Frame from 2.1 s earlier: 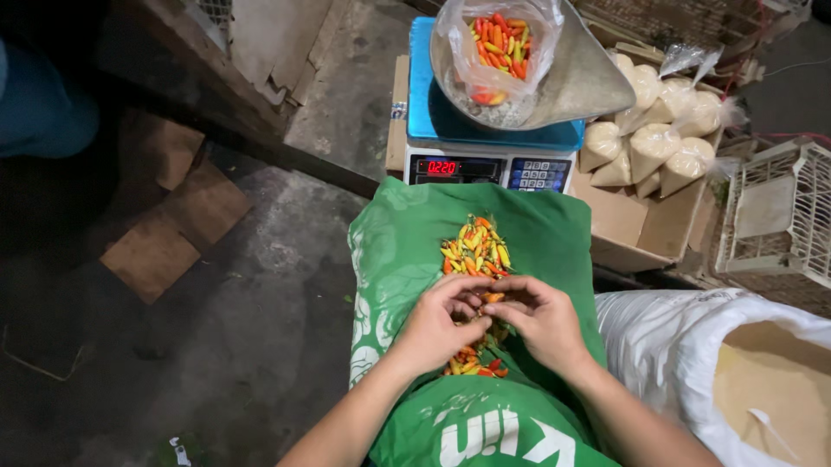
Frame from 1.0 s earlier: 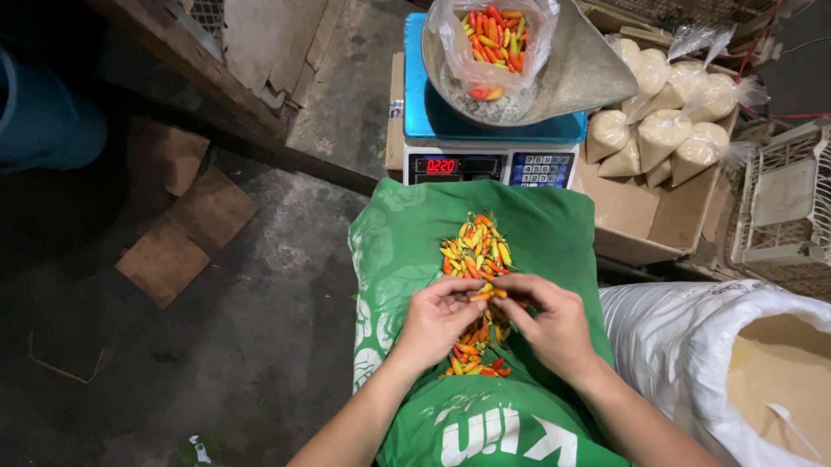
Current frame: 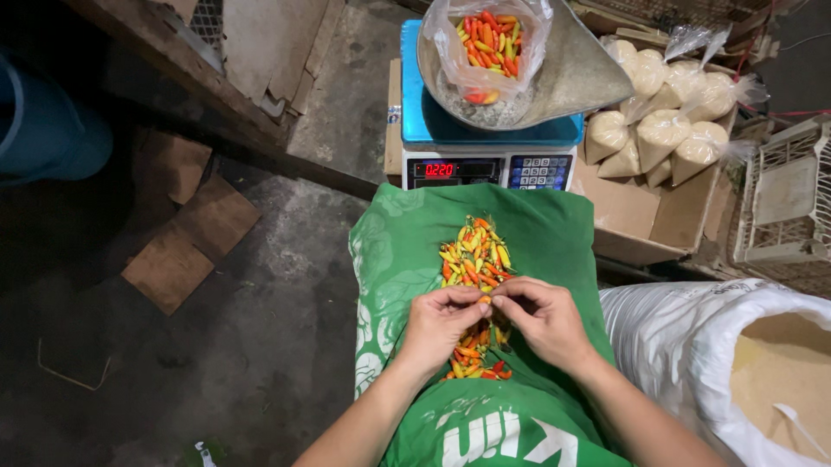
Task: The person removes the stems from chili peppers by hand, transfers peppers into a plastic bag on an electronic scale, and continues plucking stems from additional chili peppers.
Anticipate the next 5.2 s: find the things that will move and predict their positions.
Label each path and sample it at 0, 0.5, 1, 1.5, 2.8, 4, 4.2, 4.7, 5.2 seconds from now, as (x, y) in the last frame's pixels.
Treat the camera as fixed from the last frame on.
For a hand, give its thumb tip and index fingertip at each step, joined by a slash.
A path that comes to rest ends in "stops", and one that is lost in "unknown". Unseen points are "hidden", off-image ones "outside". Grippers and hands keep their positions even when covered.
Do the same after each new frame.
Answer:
handful of chili peppers: hidden hidden hidden (457, 291) (447, 314) (434, 305) (436, 301) (449, 315) (436, 310)
orange chili pepper: (484, 300) (481, 299) (462, 285) hidden hidden hidden hidden hidden hidden
left hand: (483, 305)/(481, 294) (479, 307)/(480, 293) (455, 289)/(462, 271) (446, 283)/(457, 274) (477, 315)/(480, 309) (435, 282)/(447, 282) (460, 294)/(467, 288) (475, 318)/(478, 312) (462, 297)/(466, 295)
right hand: (499, 300)/(496, 295) (494, 306)/(493, 296) (501, 305)/(493, 299) (483, 320)/(487, 307) (491, 315)/(489, 307) (471, 285)/(473, 275) (478, 310)/(474, 294) (489, 320)/(487, 310) (485, 306)/(480, 309)

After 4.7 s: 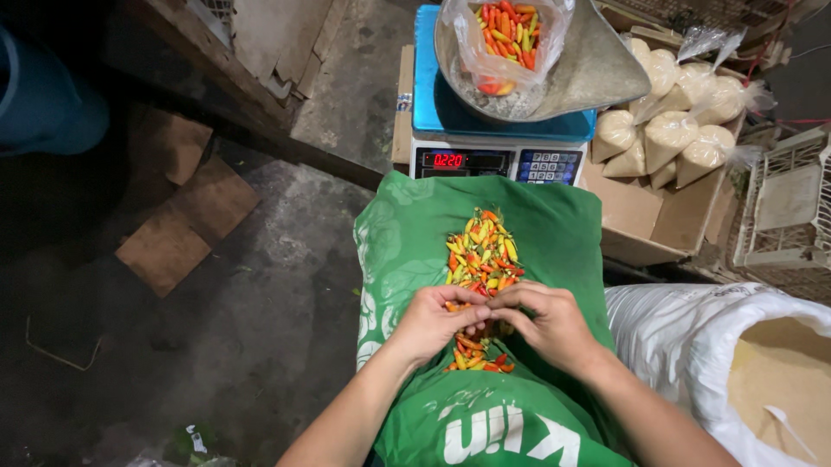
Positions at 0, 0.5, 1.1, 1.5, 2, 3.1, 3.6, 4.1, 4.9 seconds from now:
handful of chili peppers: (454, 306) (442, 301) (446, 296) (459, 295) (458, 302) (442, 278) (445, 276) (464, 308) (438, 293)
red chili pepper: hidden hidden (475, 263) (488, 289) (487, 291) hidden hidden hidden hidden
left hand: (482, 311)/(484, 304) (469, 289)/(473, 287) (448, 275)/(460, 271) (488, 297)/(488, 286) (478, 294)/(488, 294) (439, 257)/(450, 253) (464, 276)/(470, 263) (489, 313)/(495, 318) (436, 272)/(449, 270)
right hand: (496, 313)/(495, 303) (492, 299)/(486, 301) (480, 264)/(482, 258) (499, 284)/(494, 290) (500, 288)/(502, 284) (499, 245)/(492, 223) (493, 280)/(496, 271) (503, 307)/(495, 298) (476, 279)/(465, 257)

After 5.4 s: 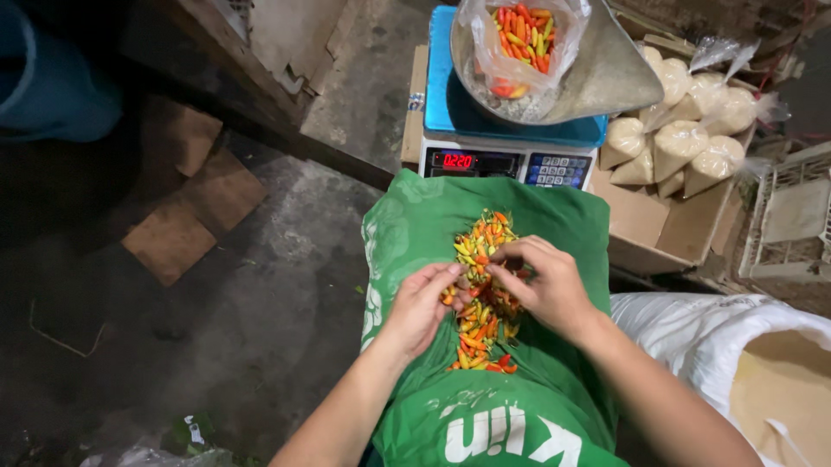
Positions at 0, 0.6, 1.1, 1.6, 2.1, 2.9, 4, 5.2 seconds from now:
handful of chili peppers: (449, 294) (467, 303) (445, 287) (448, 279) (461, 286) (443, 285) (453, 289) (460, 284)
left hand: (452, 270)/(463, 271) (480, 285)/(492, 293) (453, 270)/(468, 263) (468, 274)/(478, 269) (488, 288)/(493, 282) (445, 263)/(453, 262) (456, 270)/(472, 263) (490, 290)/(490, 277)
right hand: (493, 271)/(498, 259) (498, 284)/(494, 276) (501, 305)/(485, 286) (505, 285)/(498, 266) (509, 273)/(500, 276) (480, 298)/(477, 282) (508, 297)/(486, 265) (509, 275)/(501, 279)

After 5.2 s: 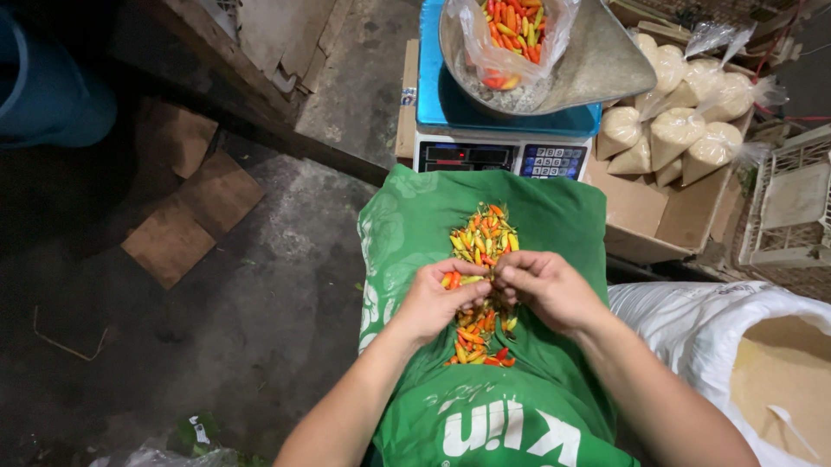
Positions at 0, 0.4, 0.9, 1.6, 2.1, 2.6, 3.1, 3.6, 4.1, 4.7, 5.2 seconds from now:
handful of chili peppers: (456, 280) (453, 283) (449, 275) (450, 278) (436, 278) (433, 275) (450, 275) (453, 279) (452, 295) (428, 277) (436, 286)
yellow chili pepper: hidden hidden (489, 281) (481, 270) (445, 274) (443, 276) hidden hidden hidden hidden hidden
left hand: (486, 286)/(486, 273) (454, 260)/(467, 260) (476, 270)/(482, 263) (476, 280)/(482, 264) (437, 251)/(448, 254) (439, 253)/(449, 255) (474, 270)/(479, 269) (480, 280)/(484, 270) (481, 301)/(485, 297) (444, 267)/(454, 255) (466, 290)/(463, 284)
right hand: (504, 270)/(497, 275) (502, 294)/(490, 276) (503, 277)/(500, 266) (518, 271)/(508, 262) (468, 301)/(467, 282) (472, 296)/(470, 278) (498, 292)/(485, 271) (497, 292)/(491, 278) (498, 300)/(495, 303) (484, 283)/(480, 261) (480, 295)/(470, 283)

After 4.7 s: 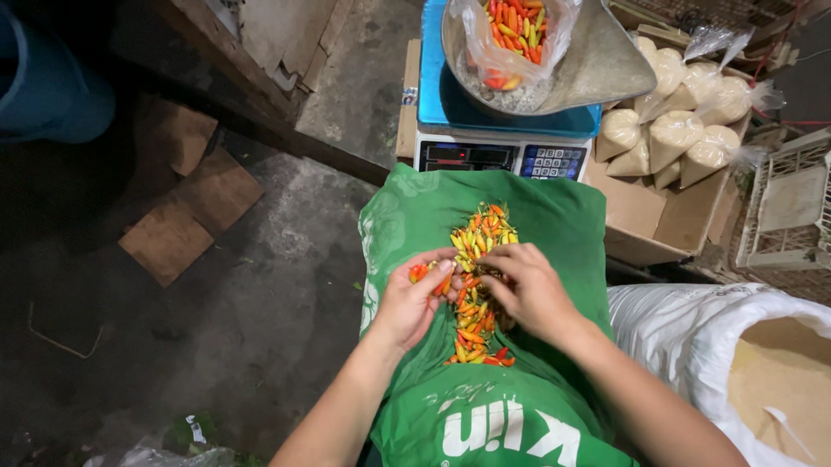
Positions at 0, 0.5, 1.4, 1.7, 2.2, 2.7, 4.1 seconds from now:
handful of chili peppers: (430, 275) (437, 284) (436, 278) (434, 278) (465, 286) (469, 291) (453, 282)
pale green chili pepper: hidden hidden (458, 262) (467, 261) (487, 285) (487, 297) hidden
left hand: (446, 266)/(456, 253) (467, 289)/(464, 283) (419, 248)/(445, 256) (421, 251)/(447, 256) (489, 303)/(485, 277) (492, 305)/(491, 290) (439, 253)/(466, 260)
right hand: (485, 281)/(482, 260) (482, 293)/(473, 282) (465, 276)/(464, 253) (468, 267)/(467, 252) (500, 284)/(496, 279) (508, 290)/(502, 297) (504, 251)/(493, 231)

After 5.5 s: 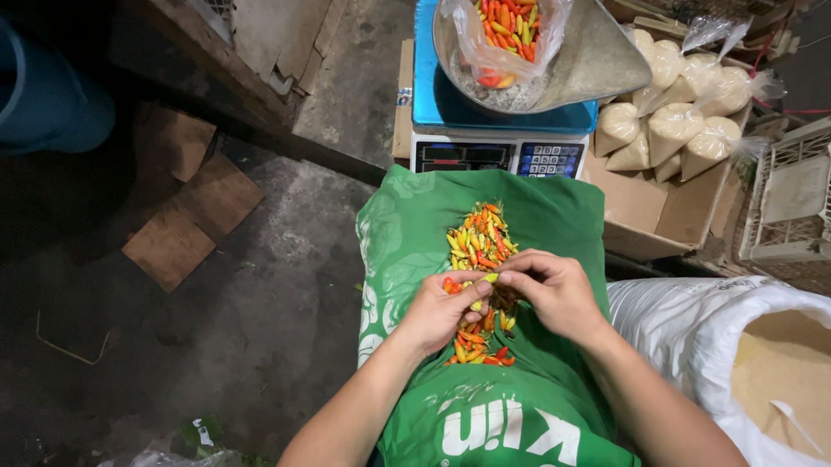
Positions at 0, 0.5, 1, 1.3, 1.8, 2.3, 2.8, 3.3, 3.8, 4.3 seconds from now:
handful of chili peppers: (461, 289) (471, 283) (571, 257) (590, 197) (533, 4) stops
yellow-green chili pepper: (490, 278) (488, 268) (522, 263) (531, 232) hidden hidden hidden hidden hidden hidden
left hand: (487, 285)/(493, 281) (487, 275)/(492, 265) (525, 272)/(529, 251) (530, 225)/(545, 210) (450, 64)/(478, 73) (451, 216)/(429, 182) (441, 181)/(437, 175) (461, 267)/(463, 246) (455, 244)/(457, 222) (458, 234)/(458, 214)
right hand: (508, 277)/(504, 274) (519, 261)/(495, 248) (514, 238)/(480, 232) (543, 207)/(517, 188) (555, 59)/(531, 58) (514, 240)/(510, 223) (479, 277)/(476, 246) (497, 302)/(494, 272) (492, 227)/(505, 213) (491, 226)/(500, 215)

